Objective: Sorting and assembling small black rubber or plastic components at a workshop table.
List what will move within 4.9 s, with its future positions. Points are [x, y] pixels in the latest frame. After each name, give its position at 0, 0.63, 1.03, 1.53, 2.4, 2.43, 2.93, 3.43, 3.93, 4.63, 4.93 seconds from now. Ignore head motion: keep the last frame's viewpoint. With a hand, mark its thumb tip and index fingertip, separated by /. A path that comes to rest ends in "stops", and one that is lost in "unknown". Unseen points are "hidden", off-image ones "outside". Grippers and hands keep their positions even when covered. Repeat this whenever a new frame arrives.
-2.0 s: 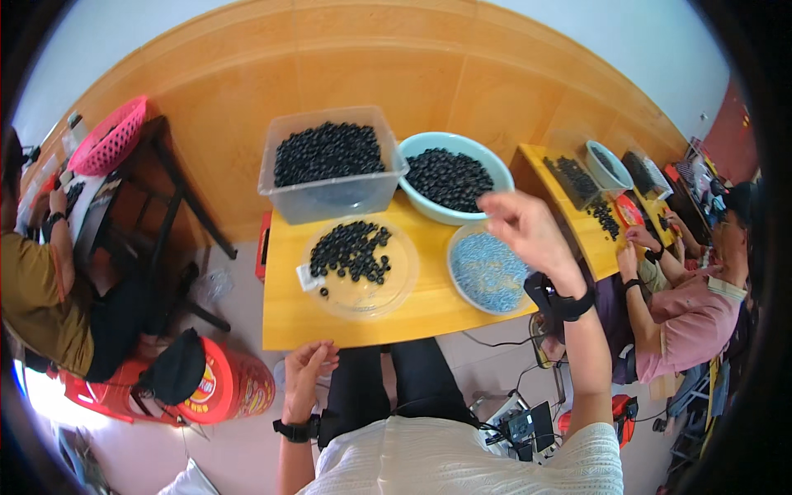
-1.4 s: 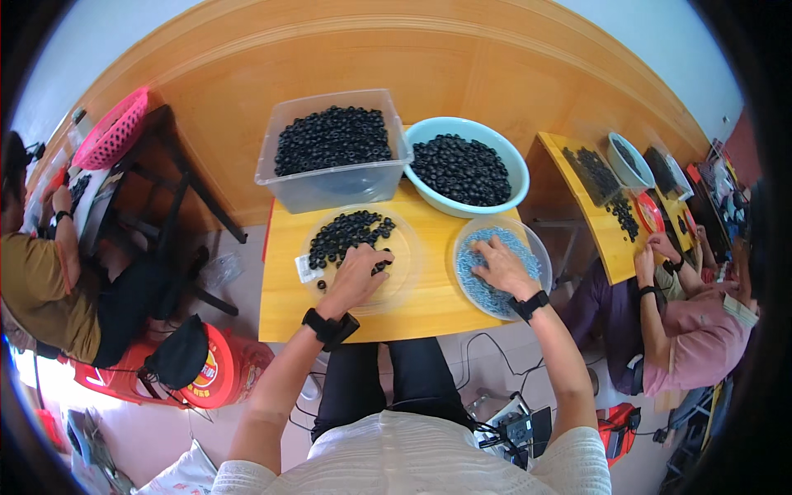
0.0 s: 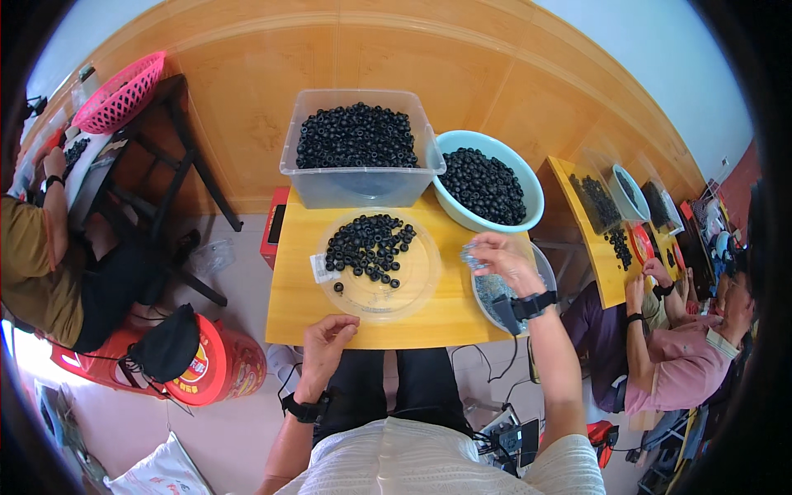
bunch of small metal pins: [471, 256] [424, 262] [412, 283] stops
black plastic ring: [395, 283] [395, 283] [395, 283] [395, 283] [395, 283] [395, 283] [389, 287] [362, 336] [358, 339] stops
right hand: [475, 248]/[473, 243] [440, 262]/[429, 253] [427, 274]/[419, 261] [442, 254]/[434, 250] [432, 252]/[431, 247] [430, 255]/[427, 249] [392, 292]/[390, 280] [367, 341]/[362, 331] [438, 246]/[433, 241] [428, 248]/[426, 245] [428, 252]/[425, 250]

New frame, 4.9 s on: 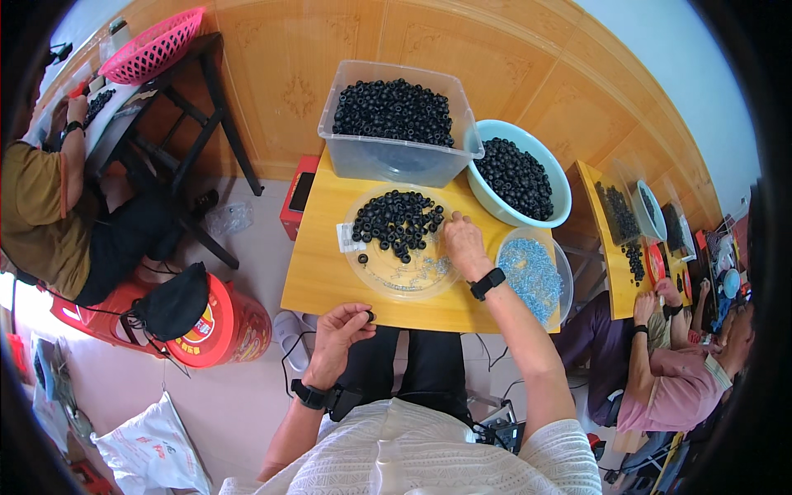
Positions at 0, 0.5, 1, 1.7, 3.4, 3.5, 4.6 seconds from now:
black plastic ring: [370, 316] [384, 304] [398, 316] hidden [391, 322] [391, 322] [383, 321]
small black plastic insert: [454, 234] [454, 234] [454, 234] [454, 234] [454, 234] [454, 234] [453, 251]
small metal pin: hidden [418, 273] [400, 316] hidden [394, 322] [393, 322] [384, 320]
left hand: [363, 315]/[367, 307] [380, 303]/[385, 297] [393, 316]/[397, 315] [388, 325]/[394, 327] [389, 327]/[390, 315] [388, 328]/[390, 316] [380, 324]/[381, 313]
right hand: [452, 236]/[450, 233] [418, 278]/[421, 274] [407, 317]/[409, 312] [397, 335]/[395, 322] [398, 322]/[399, 317] [397, 322]/[399, 318] [459, 255]/[457, 248]

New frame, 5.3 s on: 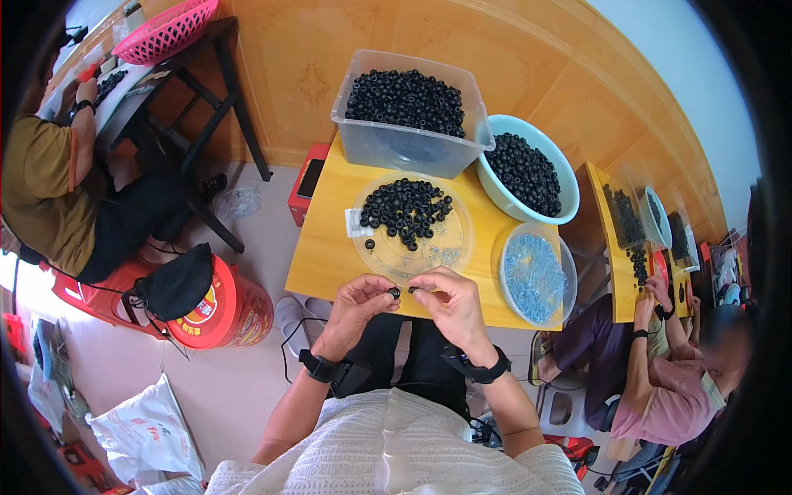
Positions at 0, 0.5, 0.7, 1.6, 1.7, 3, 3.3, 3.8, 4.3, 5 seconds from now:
black plastic ring: [394, 292] [397, 294] [399, 297] [399, 297] [400, 297] [401, 302] [403, 306] [396, 300] stops
small black plastic insert: [412, 290] [403, 296] [403, 299] [401, 297] [401, 298] [402, 303] [403, 306] [396, 301] stops
left hand: [389, 297]/[391, 286] [393, 298]/[394, 288] [397, 301]/[397, 292] [394, 302]/[394, 292] [394, 303]/[394, 293] [397, 305]/[399, 295] [398, 308]/[401, 301] [394, 306]/[394, 297] [390, 305]/[390, 295] [382, 304]/[386, 294]
right hand: [418, 295]/[411, 283] [413, 296]/[406, 288] [412, 300]/[405, 292] [413, 297]/[412, 293] [413, 297]/[412, 292] [416, 302]/[416, 298] [417, 306]/[418, 303] [410, 299]/[413, 299] stops

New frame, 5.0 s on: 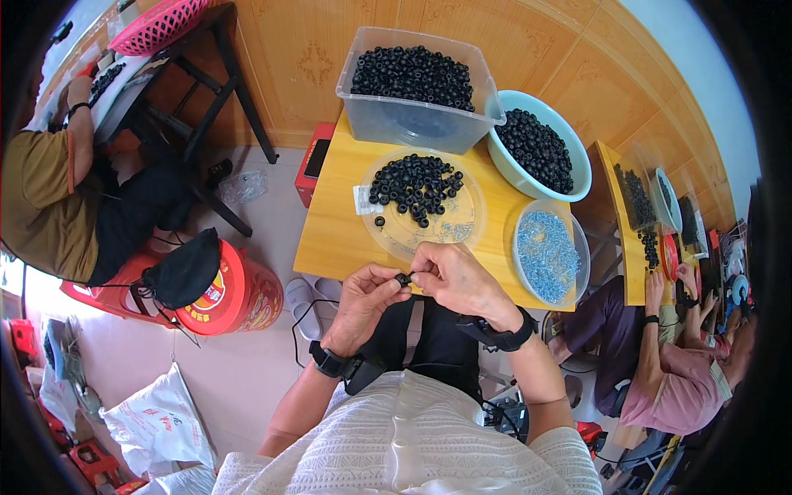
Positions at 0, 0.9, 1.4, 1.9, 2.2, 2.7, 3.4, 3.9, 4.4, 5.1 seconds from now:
black plastic ring: [403, 280] [396, 269] [398, 272] [416, 268] [427, 265] [446, 261] hidden hidden hidden hidden
small black plastic insert: [405, 280] hidden hidden hidden hidden [446, 261] hidden hidden hidden hidden
black plastic ring: [423, 223] [423, 223] [423, 223] [423, 223] [423, 223] [423, 223] [423, 223] [423, 224] [426, 246] [396, 263]
left hand: [394, 282]/[397, 272] [392, 276]/[392, 268] [392, 276]/[389, 269] [401, 280]/[405, 276] [407, 278]/[412, 277] [413, 256]/[423, 260] [375, 266]/[382, 265] [375, 269]/[382, 266] [402, 257]/[408, 249] [386, 264]/[394, 257]
right hand: [419, 275]/[422, 272] [410, 271]/[411, 268] [404, 280]/[409, 271] [410, 285]/[415, 278] [416, 288]/[419, 279] [447, 270]/[453, 254] [518, 181]/[516, 158] [423, 231]/[428, 224] [423, 259]/[424, 246] [468, 207]/[465, 204]

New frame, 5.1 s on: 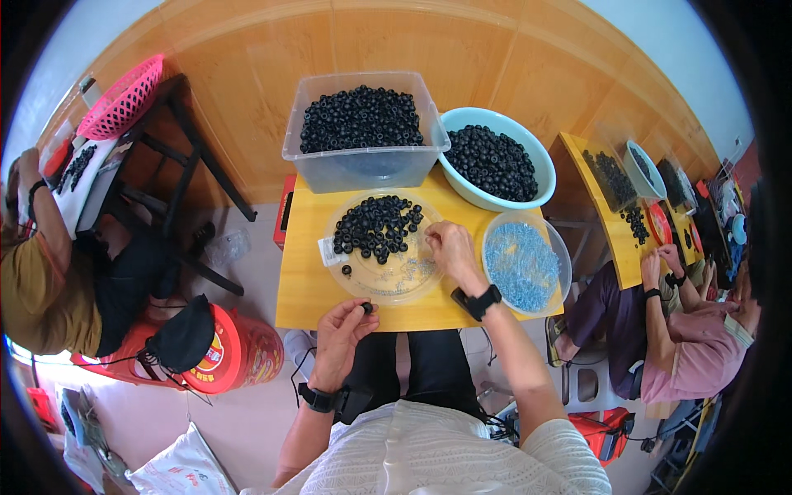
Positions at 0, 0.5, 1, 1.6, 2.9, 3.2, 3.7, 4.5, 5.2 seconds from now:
black plastic ring: [366, 307] [365, 311] [364, 316] [368, 310] [387, 328] [382, 320] [371, 324] [356, 328] [362, 315]
small metal pin: hidden hidden hidden [421, 244] [389, 326] [383, 319] [372, 323] [357, 327] [365, 314]
small black plastic insert: hidden hidden hidden hidden hidden hidden hidden [420, 218] [405, 268]
right hand: [434, 237]/[430, 234] [427, 232]/[426, 230] [425, 235]/[425, 227] [419, 242]/[423, 239] [392, 339]/[396, 333] [404, 329]/[397, 308] [450, 281]/[446, 277] [431, 220]/[424, 212] [410, 271]/[405, 264]

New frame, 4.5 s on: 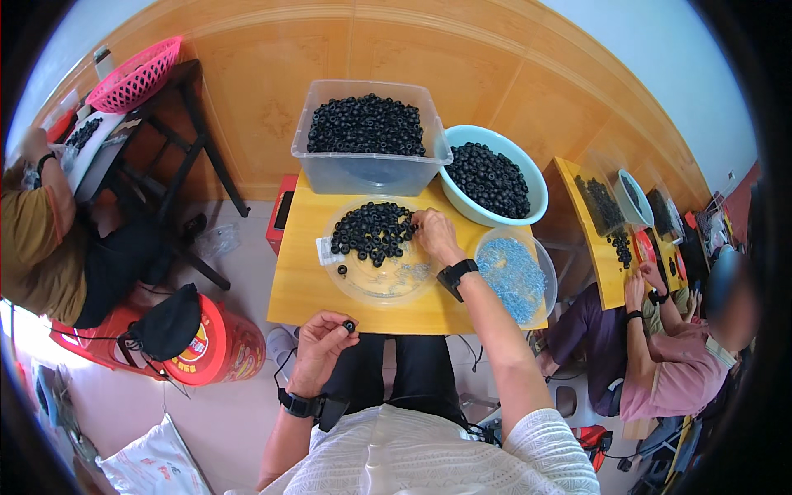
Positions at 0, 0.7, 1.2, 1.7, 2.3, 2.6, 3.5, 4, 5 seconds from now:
black plastic ring: [349, 325] [358, 313] [364, 318] [372, 320] [375, 313] [375, 308] [387, 320] hidden hidden
small black plastic insert: [413, 226] [399, 272] [370, 316] [373, 320] [376, 313] [377, 308] [387, 320] hidden hidden
left hand: [344, 329]/[345, 318] [352, 317]/[353, 307] [360, 324]/[360, 313] [370, 326]/[368, 316] [373, 318]/[370, 310] [371, 312]/[371, 307] [379, 317]/[388, 323] [369, 319]/[378, 321] [358, 325]/[367, 326]
right hand: [424, 229]/[418, 221] [404, 275]/[400, 268] [381, 315]/[372, 306] [382, 316]/[374, 310] [384, 313]/[380, 308] [379, 320]/[382, 306] [393, 324]/[396, 318] [512, 191]/[516, 175] [353, 271]/[345, 262]

